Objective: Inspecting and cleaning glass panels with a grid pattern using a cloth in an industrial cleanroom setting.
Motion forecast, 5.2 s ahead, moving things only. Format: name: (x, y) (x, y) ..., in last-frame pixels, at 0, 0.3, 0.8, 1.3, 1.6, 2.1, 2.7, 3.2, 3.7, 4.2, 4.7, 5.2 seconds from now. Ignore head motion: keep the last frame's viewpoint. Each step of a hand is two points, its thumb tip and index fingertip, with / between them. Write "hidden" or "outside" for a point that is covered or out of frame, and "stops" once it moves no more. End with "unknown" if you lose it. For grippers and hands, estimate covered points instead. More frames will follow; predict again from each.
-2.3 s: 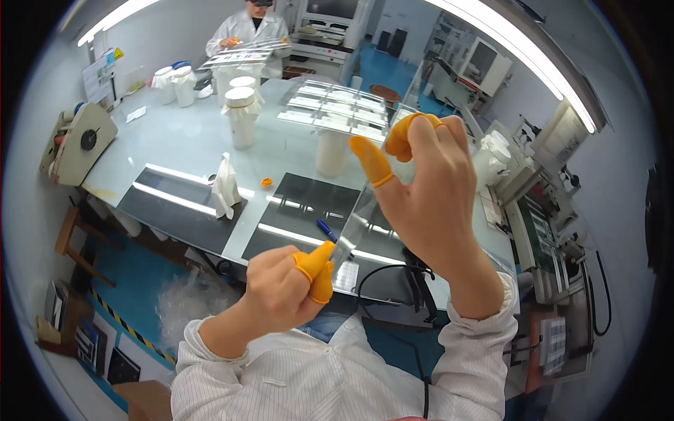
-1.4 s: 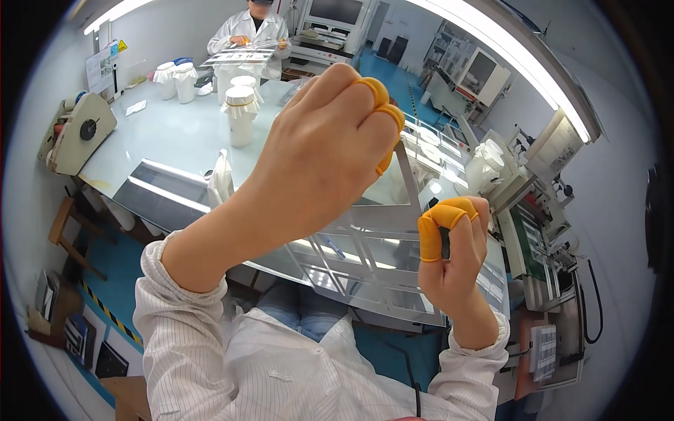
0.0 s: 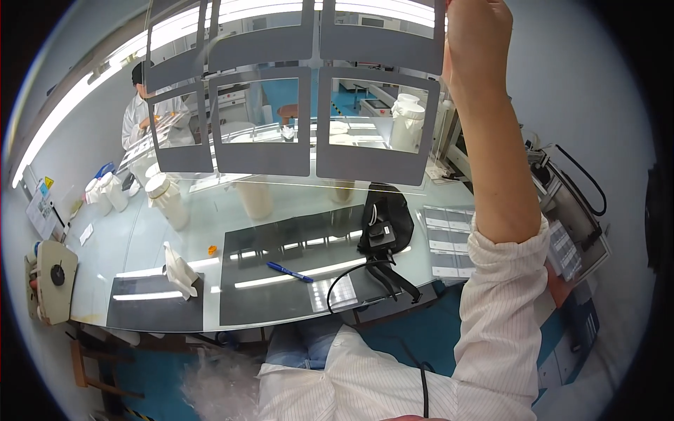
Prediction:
glass panel with grid pattern: (269, 53) (271, 33) (315, 44) (340, 62) (323, 87) (351, 153) (349, 201) (316, 202) (302, 200) (300, 110) (273, 100) (254, 155)
left hand: (224, 393)/(223, 405) (232, 400)/(228, 409) outside (216, 316)/(216, 304) (203, 270)/(198, 257) (246, 293)/(243, 289) (261, 303)/(257, 301) (247, 292)/(248, 289) (240, 283)/(243, 283) (216, 261)/(208, 256) (284, 258)/(265, 262) (174, 260)/(169, 261)
right hand: outside outside outside (495, 11)/(483, 13) (479, 37)/(466, 34) (487, 111)/(481, 98) (491, 162)/(489, 146) (487, 178)/(480, 155) (479, 182)/(471, 151) (481, 68)/(473, 50) (460, 49)/(455, 30) (367, 78)/(363, 65)

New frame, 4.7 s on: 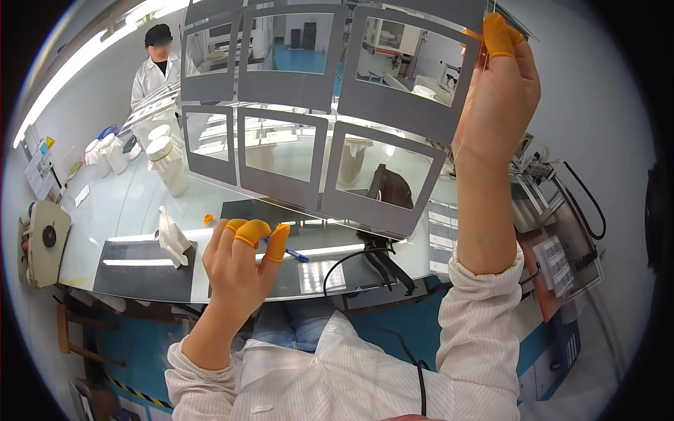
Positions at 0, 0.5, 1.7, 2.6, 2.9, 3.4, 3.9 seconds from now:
glass panel with grid pattern: (293, 63) (263, 120) (278, 133) (242, 33) (212, 38) (209, 49) (214, 57)
white cleaning cloth: (172, 238) (175, 243) (148, 265) (175, 202) (241, 91) (358, 98) (363, 124)
left hand: (282, 232)/(262, 234) (165, 226)/(160, 227) (160, 233)/(157, 226) (168, 229)/(168, 207) (212, 176)/(216, 118) (320, 179)/(329, 137) (326, 182)/(354, 136)
right hand: (494, 42)/(491, 23) (397, 52)/(394, 39) (392, 69)/(387, 54) outside outside (443, 6)/outside (494, 22)/(469, 18)

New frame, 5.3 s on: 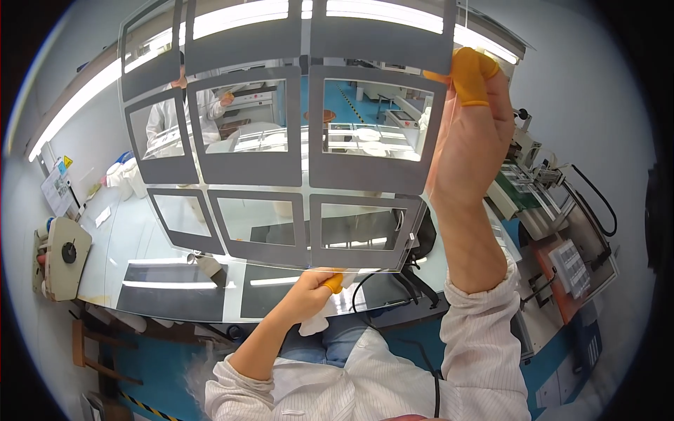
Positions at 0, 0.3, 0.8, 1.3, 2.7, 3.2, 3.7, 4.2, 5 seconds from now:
glass panel with grid pattern: (253, 121) (253, 126) (270, 149) (252, 149) (283, 153) (273, 157) stops
glass panel with grid pattern: (441, 242) (441, 242) (441, 242) (441, 242) (480, 250) (484, 232) (408, 205) (293, 276) (291, 281)
white cleaning cloth: (314, 319) (315, 317) (293, 249) (260, 247) (247, 214) (214, 259) (217, 261) (221, 276) (221, 276)
left hand: (332, 285)/(348, 276) (329, 289)/(336, 279) (298, 248)/(285, 253) (255, 197)/(261, 211) (255, 176)/(257, 187) (211, 223)/(205, 227) (214, 239)/(212, 229) (235, 284)/(247, 278) (223, 301)/(221, 290)
right hand: (460, 77)/(454, 50) (451, 94)/(450, 56) (403, 91)/(398, 76) (392, 219)/(391, 205) (456, 280)/(464, 277) (552, 248)/(562, 244) (510, 199)/(505, 192) (308, 353)/(311, 350) (356, 265)/(351, 252)

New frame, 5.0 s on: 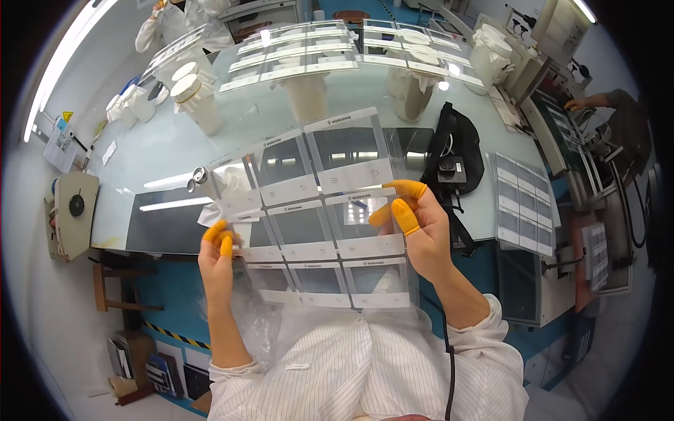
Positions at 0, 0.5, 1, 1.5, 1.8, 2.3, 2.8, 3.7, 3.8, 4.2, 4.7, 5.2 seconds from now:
glass panel with grid pattern: (305, 221) (320, 252) (322, 251) (320, 248) (323, 249) (325, 255) (362, 135) (356, 112) (356, 122) (386, 147) (344, 139) (359, 135)
clear protective film: hidden hidden hidden hidden (347, 183) (325, 224) (249, 338) (239, 310) hidden hidden hidden hidden
left hand: (224, 239)/(221, 225) (333, 177)/(327, 154) (337, 193)/(331, 175) (340, 170)/(332, 160) (343, 168)/(343, 162) (353, 225)/(345, 217) (248, 356)/(246, 361) (249, 330)/(247, 328) (238, 319)/(235, 319) (232, 248)/(241, 242) (244, 233)/(242, 218) (346, 259)/(336, 259)
right hand: (396, 209)/(391, 188) (389, 255)/(383, 232) (390, 256)/(384, 232) (387, 252)/(382, 230) (392, 246)/(386, 225) (374, 199)/(372, 187) (486, 64)/(475, 58) (502, 51)/(490, 48) (498, 59)/(483, 53) (501, 68)/(487, 60) (488, 58)/(478, 47) (345, 112)/(378, 100)

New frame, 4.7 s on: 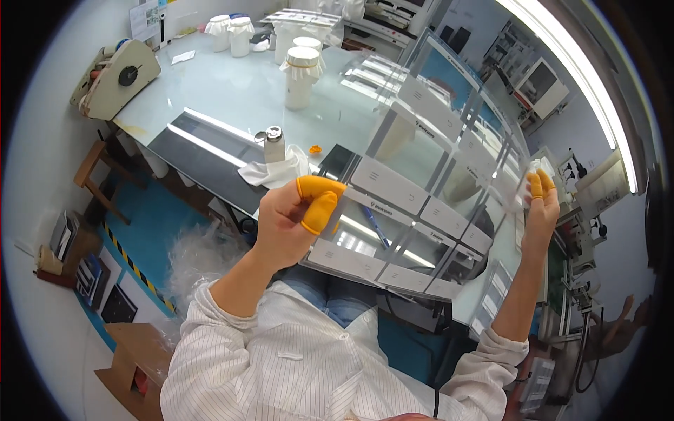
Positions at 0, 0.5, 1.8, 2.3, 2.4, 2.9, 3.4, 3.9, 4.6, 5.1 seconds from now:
glass panel with grid pattern: (432, 184) (473, 189) (424, 220) (456, 162) (492, 139) (553, 63) (564, 78) (580, 96) (571, 157) (536, 183)
clear protective film: hidden hidden (459, 188) (378, 242) (340, 273) hidden hidden hidden hidden hidden
left hand: (333, 204)/(336, 193) (403, 266)/(404, 260) (471, 173)/(485, 168) (363, 263)/(344, 262) (306, 281)/(293, 286) (213, 285)/(209, 291) (222, 320)/(220, 318) (284, 258)/(286, 255) (388, 179)/(392, 170) (376, 203)/(379, 201)
right hand: (539, 182)/(536, 171) (480, 173)/(504, 179) (513, 217)/(520, 219) (565, 167)/(561, 164) (597, 169)/(594, 160) unknown

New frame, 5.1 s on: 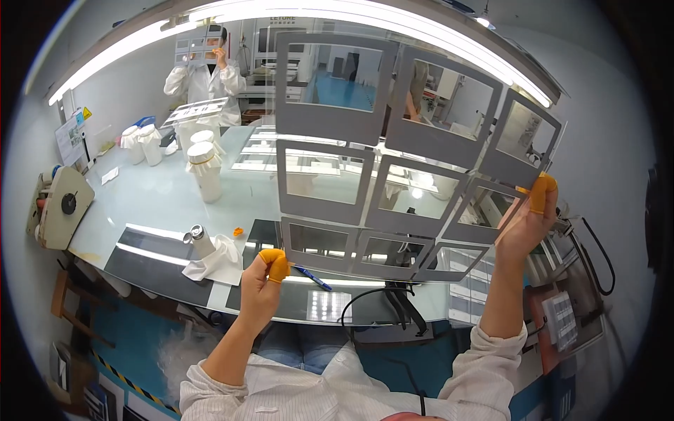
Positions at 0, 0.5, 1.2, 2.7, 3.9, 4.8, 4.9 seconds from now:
glass panel with grid pattern: (405, 179) (408, 197) (388, 216) (422, 242) (426, 255) (412, 212) (402, 205)
white cleaning cloth: (216, 262) (216, 262) (216, 262) (217, 285) (197, 237) (199, 222) (208, 224)
left hand: (282, 262)/(286, 259) (285, 267)/(289, 265) (245, 267)/(239, 259) (194, 259)/(203, 263) (192, 242)/(196, 232) (192, 222)/(196, 210) (205, 201)/(212, 187)
right hand: (540, 187)/(540, 175) (543, 205)/(542, 189) (492, 214)/(494, 199) (499, 281)/(502, 272) (495, 292)/(496, 286) (509, 241)/(510, 232) (518, 226)/(517, 216)

